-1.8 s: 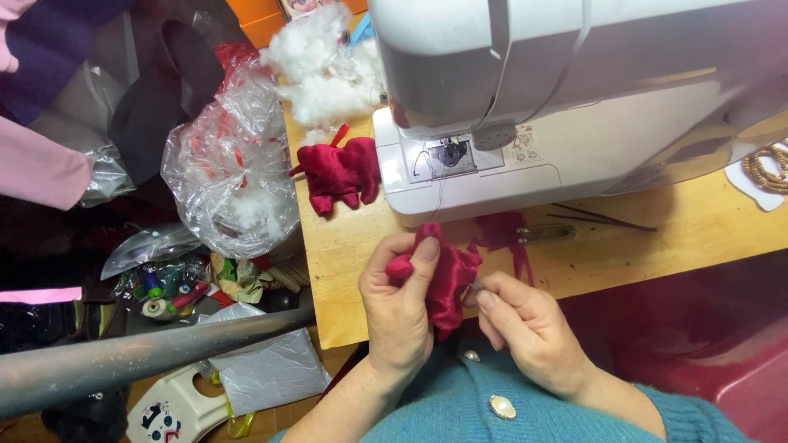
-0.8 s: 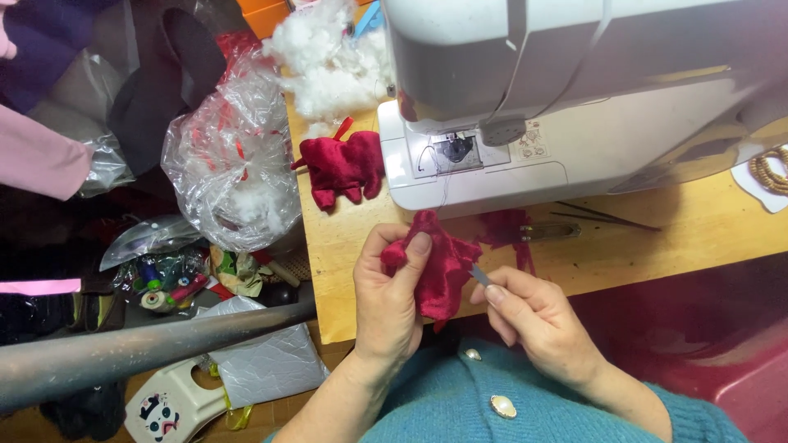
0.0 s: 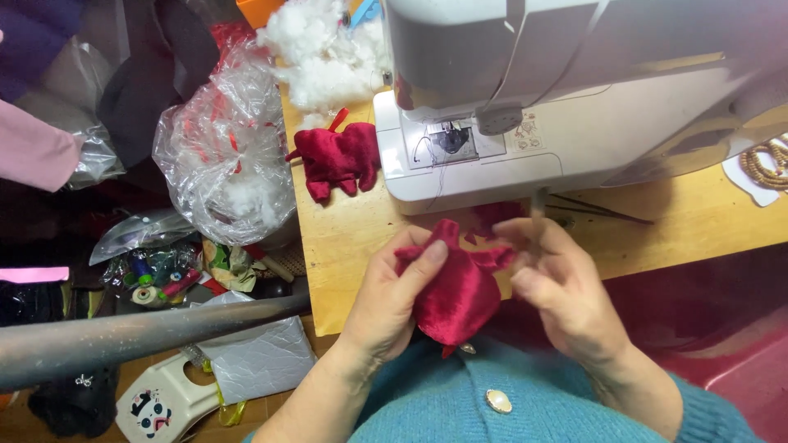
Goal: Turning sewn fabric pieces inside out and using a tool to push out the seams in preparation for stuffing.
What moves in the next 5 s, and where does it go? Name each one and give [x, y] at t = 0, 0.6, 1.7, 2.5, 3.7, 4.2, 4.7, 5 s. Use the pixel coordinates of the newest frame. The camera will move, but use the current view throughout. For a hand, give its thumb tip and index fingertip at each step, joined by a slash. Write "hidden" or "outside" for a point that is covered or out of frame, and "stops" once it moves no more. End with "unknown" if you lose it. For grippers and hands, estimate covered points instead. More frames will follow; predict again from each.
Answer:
flat red velvet elephant piece: [456, 289] [420, 301] [435, 303] [429, 278] [370, 273] [372, 262] [348, 274] [347, 277]
flat metal turning tool: [537, 228] [484, 262] [497, 243] [504, 238] [394, 276] [424, 322] [395, 304] [386, 285]
left hand: [441, 248]/[444, 250] [411, 244]/[415, 248] [439, 292]/[442, 272] [387, 274]/[381, 235] [364, 309]/[362, 281] [365, 296]/[358, 256] [355, 328]/[354, 318] [339, 336]/[343, 330]
right hand: [514, 273]/[500, 230] [463, 302]/[449, 265] [447, 280]/[444, 273] [463, 262]/[469, 248] [406, 279]/[385, 247] [412, 287]/[394, 274] [378, 276]/[360, 275] [390, 270]/[367, 270]

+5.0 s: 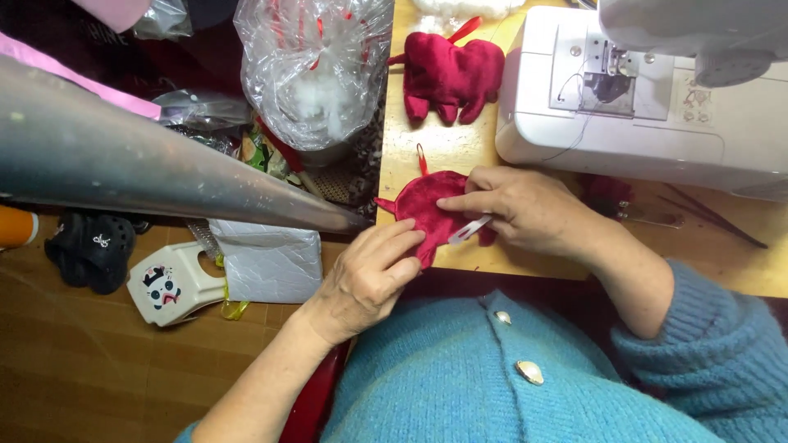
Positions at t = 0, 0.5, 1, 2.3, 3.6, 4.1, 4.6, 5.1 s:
flat red velvet elephant piece: [435, 209] [467, 210] [485, 213] [513, 223] [519, 199] [516, 189] [497, 190] [488, 188]
flat metal turning tool: [469, 229] [508, 266] [549, 220] [564, 194] [580, 171] [534, 194] [533, 215] [463, 253]
left hand: [418, 266]/[420, 261] [453, 204]/[452, 176] [455, 216]/[451, 196] [506, 210]/[501, 211] [484, 186]/[491, 184] [469, 174]/[480, 175] [468, 173]/[476, 174] [440, 190]/[463, 141]
right hand: [479, 215]/[451, 208] [510, 286]/[509, 263] [503, 238]/[507, 203] [520, 235]/[518, 216] [523, 202]/[517, 195] [498, 234]/[485, 210] [508, 232]/[508, 249] [476, 248]/[468, 225]

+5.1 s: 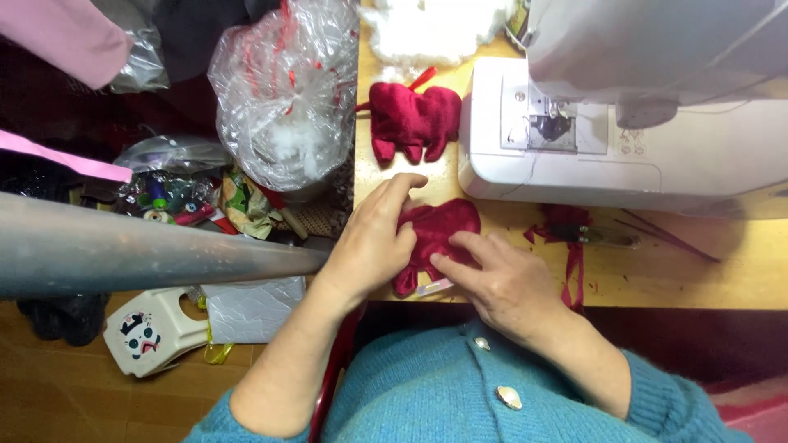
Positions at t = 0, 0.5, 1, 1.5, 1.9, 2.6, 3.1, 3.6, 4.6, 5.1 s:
stuffed red velvet elephant: [414, 119] [414, 119] [424, 118] [436, 184] [495, 249] [534, 291] [549, 287] [539, 294] [558, 278] [570, 256]
flat metal turning tool: [436, 287] [514, 263] hidden hidden hidden hidden hidden hidden hidden hidden
left hand: [409, 228]/[428, 181] [429, 227]/[426, 202] [397, 123]/[395, 109] [427, 180]/[393, 151] [472, 251]/[453, 199] [483, 249]/[480, 216] [471, 242]/[469, 242] [510, 277]/[500, 239] [507, 292]/[493, 246] [428, 267]/[433, 236]
right hand: [447, 282]/[439, 259] [521, 269]/[523, 237] [586, 244]/[584, 228] [564, 267]/[566, 250] [550, 282]/[572, 239] [564, 279]/[569, 252] [589, 284]/[601, 260] [626, 280]/[613, 264] [585, 286]/[594, 230] [587, 251]/[620, 226]

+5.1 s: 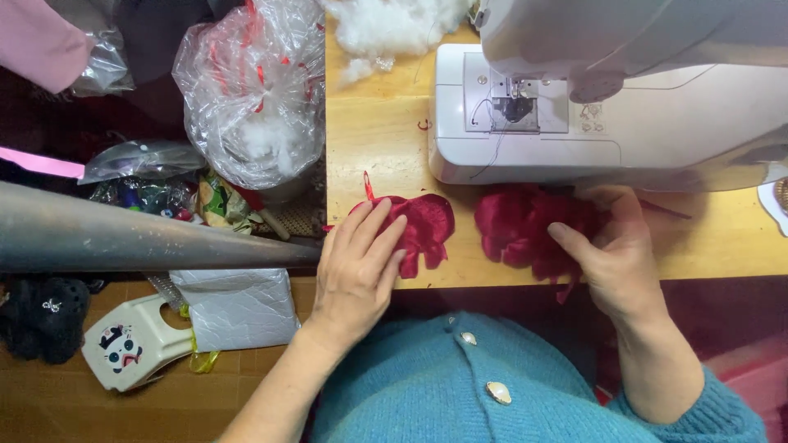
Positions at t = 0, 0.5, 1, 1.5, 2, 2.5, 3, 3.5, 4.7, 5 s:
stuffed red velvet elephant: [536, 229] [529, 229] [516, 232] [516, 232] [516, 232] [537, 227] [533, 241] [527, 242] [523, 233] [523, 237]
left hand: [400, 249]/[403, 217] [416, 270]/[424, 224] [461, 281]/[471, 264] [438, 274]/[444, 250] [385, 291]/[387, 257] [468, 262]/[499, 240] [468, 284]/[506, 258] [494, 262]/[479, 232] [401, 269]/[381, 234] [410, 245]/[401, 219]
right hand: [554, 226]/[585, 199] [558, 223]/[565, 201] [554, 232]/[528, 211] [528, 246]/[503, 223] [517, 238]/[499, 215] [629, 230]/[608, 219] [600, 243]/[586, 240] [542, 254]/[571, 201] [551, 238]/[561, 197] [542, 243]/[562, 193]

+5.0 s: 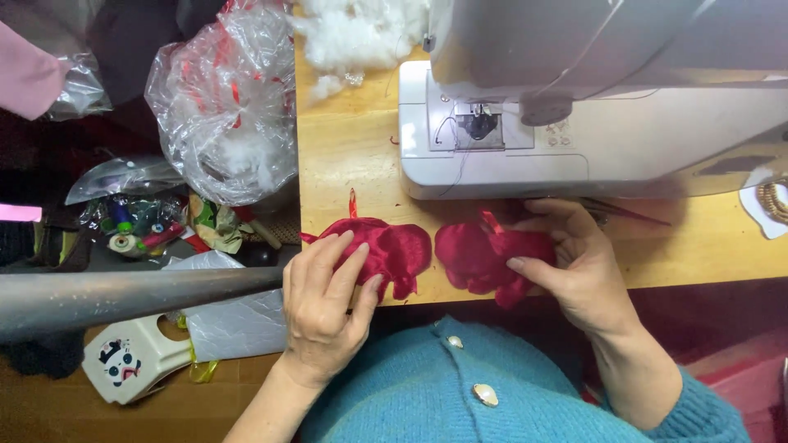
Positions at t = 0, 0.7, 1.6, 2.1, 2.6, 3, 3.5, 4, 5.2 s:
flat red velvet elephant piece: [384, 252] [384, 252] [384, 252] [384, 252] [365, 269] [355, 267] [351, 285] [387, 273] [419, 272]
stuffed red velvet elephant: [492, 256] [491, 281] [347, 147] [363, 130] stops
left hand: [374, 272]/[364, 247] [469, 274]/[455, 229] [319, 140]/[283, 126] [341, 261]/[340, 261] [369, 315]/[359, 286] [346, 314]/[337, 312] [349, 277]/[344, 274] [390, 261]/[389, 263] [259, 157]/[247, 122]
right hand: [511, 262]/[531, 210] [513, 225]/[519, 227] [474, 292]/[467, 274] [397, 312]/[391, 283] [416, 293]/[428, 289] [352, 318]/[350, 304] [379, 281]/[375, 281] [398, 283]/[403, 259] [436, 252]/[430, 252]

